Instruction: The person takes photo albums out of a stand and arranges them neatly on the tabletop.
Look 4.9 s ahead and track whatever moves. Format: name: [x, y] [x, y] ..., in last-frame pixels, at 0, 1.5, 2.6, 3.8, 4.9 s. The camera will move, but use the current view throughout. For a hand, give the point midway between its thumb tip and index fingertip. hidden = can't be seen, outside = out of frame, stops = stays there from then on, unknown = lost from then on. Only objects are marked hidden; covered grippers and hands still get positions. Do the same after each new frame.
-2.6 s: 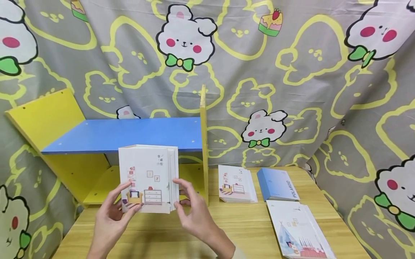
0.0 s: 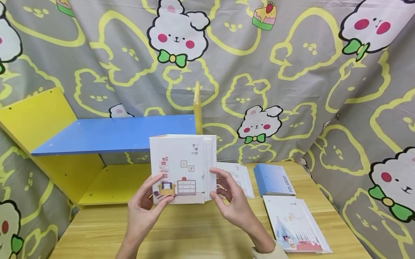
white photo album with room illustration: [183, 169] [203, 171] [212, 173] [222, 180] [228, 187]
left hand: [165, 190] [183, 190] [192, 189] [204, 194] [213, 200]
right hand: [211, 184] [231, 185] [240, 187] [248, 191] [255, 197]

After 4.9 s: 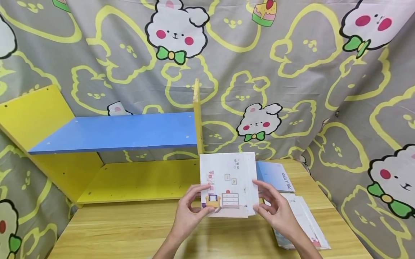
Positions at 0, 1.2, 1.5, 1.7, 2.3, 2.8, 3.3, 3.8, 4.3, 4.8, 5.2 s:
white photo album with room illustration: [228, 185] [235, 193] [234, 195] [234, 196] [234, 200] [235, 203] [236, 207] [237, 209] [238, 212] [239, 214] [240, 216]
left hand: [213, 198] [220, 206] [219, 207] [219, 208] [219, 211] [220, 214] [220, 217] [219, 220] [220, 223] [222, 225] [223, 226]
right hand: [255, 195] [258, 203] [258, 203] [257, 205] [256, 208] [257, 212] [257, 214] [259, 217] [260, 221] [260, 222] [261, 224]

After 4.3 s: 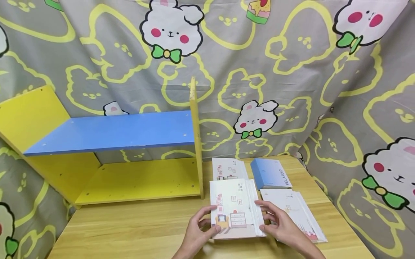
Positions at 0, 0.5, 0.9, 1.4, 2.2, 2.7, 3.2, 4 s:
white photo album with room illustration: [236, 209] [237, 211] [238, 213] [239, 214] [239, 217] stops
left hand: [218, 220] [221, 222] [221, 223] [222, 223] [223, 225] stops
right hand: [258, 217] [258, 218] [259, 220] [259, 222] [260, 224] [259, 225] [258, 226] [254, 229]

